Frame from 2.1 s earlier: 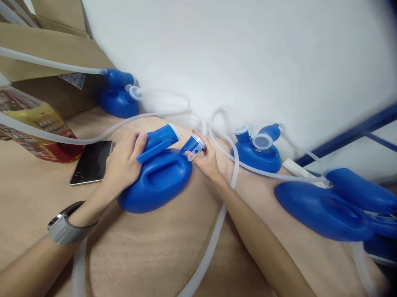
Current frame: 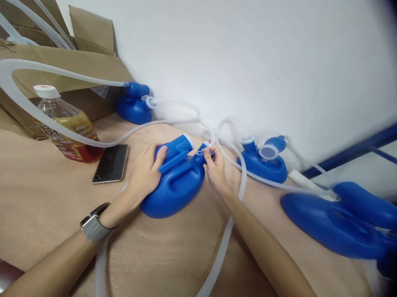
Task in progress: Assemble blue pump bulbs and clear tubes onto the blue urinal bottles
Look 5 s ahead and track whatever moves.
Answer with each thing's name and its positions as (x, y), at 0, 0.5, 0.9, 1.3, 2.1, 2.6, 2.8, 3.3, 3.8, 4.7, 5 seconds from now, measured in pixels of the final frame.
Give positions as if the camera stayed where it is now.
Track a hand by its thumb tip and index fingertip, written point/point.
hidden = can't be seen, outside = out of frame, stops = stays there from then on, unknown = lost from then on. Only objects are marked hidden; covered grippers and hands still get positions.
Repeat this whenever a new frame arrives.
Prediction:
blue urinal bottle: (175, 188) (175, 188) (176, 190) (177, 189) (177, 189) (179, 190) (183, 198) stops
blue pump bulb with handle: (174, 151) (174, 150) (176, 151) (176, 150) (176, 149) (174, 151) (164, 140) (252, 160) (261, 175) (249, 172) (247, 173)
clear corrugated tube with cap: (221, 252) (222, 254) (225, 250) (229, 250) (229, 251) (228, 257) (219, 276) (226, 257) (230, 253) (241, 259) (240, 258)
translucent plastic lid: hidden hidden hidden hidden hidden hidden (218, 177) (291, 160) (318, 182) (300, 174) (299, 180)
left hand: (166, 147)/(167, 151) (166, 146)/(166, 149) (171, 149)/(170, 148) (171, 149)/(170, 148) (171, 149)/(170, 147) (169, 149)/(168, 145) (158, 141)/(157, 134) (255, 155)/(235, 150) (257, 141)/(245, 166) (243, 141)/(233, 165) (239, 146)/(230, 166)
right hand: (204, 147)/(201, 153) (199, 152)/(200, 154) (201, 156)/(197, 159) (201, 157)/(197, 156) (198, 154)/(195, 152) (210, 160)/(213, 146) (211, 181)/(212, 168) (296, 163)/(278, 136) (302, 176)/(295, 149) (293, 162)/(277, 157) (281, 168)/(281, 171)

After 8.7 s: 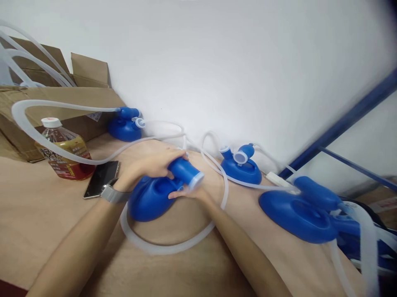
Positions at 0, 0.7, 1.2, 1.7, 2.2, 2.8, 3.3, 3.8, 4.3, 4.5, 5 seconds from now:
blue urinal bottle: (152, 198) (153, 185) (182, 155) (185, 146) (183, 146) (179, 147) (170, 151) stops
blue pump bulb with handle: (184, 171) (167, 157) (180, 135) stops
clear corrugated tube with cap: (183, 246) (178, 243) (176, 196) (181, 151) (153, 158) stops
translucent plastic lid: (197, 181) (180, 163) (169, 138) stops
blue urinal bottle: (125, 130) (125, 130) (125, 130) (129, 130) (133, 122) (182, 151) (207, 202) (223, 211) (226, 208) (227, 214) (230, 221)
blue pump bulb with handle: (129, 113) (129, 113) (129, 113) (129, 113) (125, 99) (171, 110) (220, 182) (235, 189) (240, 192) (241, 193) (244, 200)
clear corrugated tube with cap: (84, 160) (84, 160) (84, 160) (84, 160) (120, 152) (120, 247) (87, 271) (177, 251) (177, 242) (175, 239) (178, 238)
translucent plastic lid: hidden hidden hidden hidden (139, 100) (198, 110) hidden hidden hidden hidden hidden
left hand: (171, 175)/(184, 161) (160, 160)/(168, 147) (146, 145)/(147, 137) (151, 124)/(133, 114) (144, 112)/(135, 110) (179, 158)/(175, 136) (226, 243)/(222, 201) (228, 178)/(220, 178) (224, 179)/(212, 191) (219, 179)/(209, 186) (216, 186)/(212, 196)
right hand: (165, 196)/(169, 165) (166, 191)/(175, 163) (185, 160)/(201, 151) (184, 150)/(200, 146) (182, 149)/(198, 144) (235, 157)/(226, 150) (218, 194)/(216, 167) (234, 202)/(229, 171) (241, 204)/(232, 176) (242, 206)/(232, 179) (246, 216)/(232, 181)

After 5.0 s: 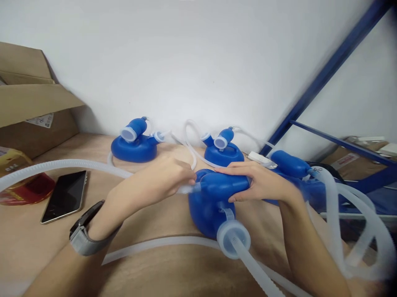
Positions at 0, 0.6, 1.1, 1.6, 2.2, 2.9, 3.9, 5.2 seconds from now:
blue urinal bottle: (210, 211) (201, 211) (201, 209) (199, 210) (208, 213) (209, 211) (193, 203) (193, 203)
blue pump bulb with handle: (224, 186) (217, 185) (218, 182) (217, 184) (217, 184) (219, 177) (210, 172) (178, 144)
clear corrugated tube with cap: (158, 242) (153, 244) (156, 246) (154, 248) (163, 247) (156, 254) (144, 260) (144, 260)
translucent plastic lid: hidden hidden hidden hidden hidden (239, 174) (231, 170) (211, 159)
left hand: (192, 178)/(190, 190) (185, 185)/(176, 192) (188, 181)/(184, 187) (183, 184)/(187, 190) (198, 192)/(188, 186) (179, 181)/(167, 184) (213, 184)/(206, 163) (166, 137)/(167, 155)
right hand: (226, 202)/(211, 169) (220, 199)/(206, 169) (220, 198)/(207, 167) (218, 200)/(204, 169) (217, 200)/(205, 167) (221, 192)/(212, 157) (225, 177)/(211, 160) (211, 154)/(200, 158)

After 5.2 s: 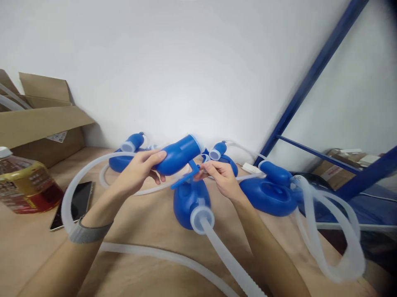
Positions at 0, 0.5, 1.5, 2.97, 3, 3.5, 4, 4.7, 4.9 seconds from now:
blue pump bulb with handle: (177, 156) (175, 175) (188, 173) (164, 183) (160, 179) (147, 179) (147, 181) stops
clear corrugated tube with cap: (149, 252) (149, 252) (149, 252) (149, 252) (149, 252) (149, 252) (149, 252) (169, 240) (165, 239)
white plastic ring: (195, 144) (196, 170) (205, 163) (210, 170) (223, 167) (219, 191) stops
translucent plastic lid: (203, 168) hidden hidden (205, 191) stops
left hand: (167, 151)/(167, 165) (178, 187)/(182, 159) (192, 185)/(183, 169) (161, 194)/(170, 168) (158, 193)/(167, 167) (150, 185)/(145, 177) (155, 182)/(153, 174) (191, 203)/(199, 183) (191, 202)/(199, 183)
right hand: (202, 164)/(195, 167) (179, 170)/(185, 163) (193, 161)/(204, 157) (216, 186)/(216, 189) (229, 181)/(226, 185) (212, 190)/(215, 191) (207, 231)/(188, 202) (199, 209)/(190, 207) (195, 200)/(192, 207)

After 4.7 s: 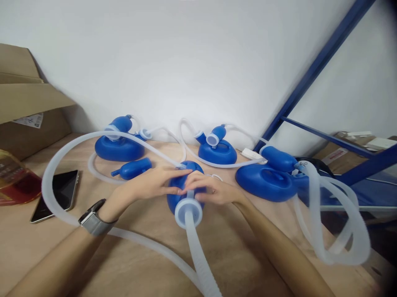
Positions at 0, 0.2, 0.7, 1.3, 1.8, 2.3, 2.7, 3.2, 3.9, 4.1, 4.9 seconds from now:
blue urinal bottle: (185, 191) (183, 190) (180, 191) (179, 192) (188, 186) (186, 191) (188, 186) (187, 184) (192, 197) (189, 198) (195, 200)
clear corrugated tube with cap: (149, 242) (144, 242) (137, 245) (135, 250) (137, 250) (203, 224) (273, 222) stops
left hand: (183, 192)/(194, 170) (184, 191)/(193, 170) (184, 191)/(193, 170) (183, 186)/(192, 172) (187, 186)/(193, 166) (185, 181)/(188, 170) (191, 214)/(191, 214) (199, 215)/(196, 226) (168, 208)/(179, 202) (164, 213)/(168, 212) (172, 180)/(169, 177)
right hand: (192, 199)/(182, 196) (188, 190)/(184, 196) (197, 186)/(181, 187) (185, 177)/(168, 185) outside/(138, 263) (225, 184)/(220, 166) (196, 195)/(181, 184) (191, 192)/(179, 192) (177, 190)/(173, 182) (176, 189)/(173, 179) (185, 199)/(179, 177)

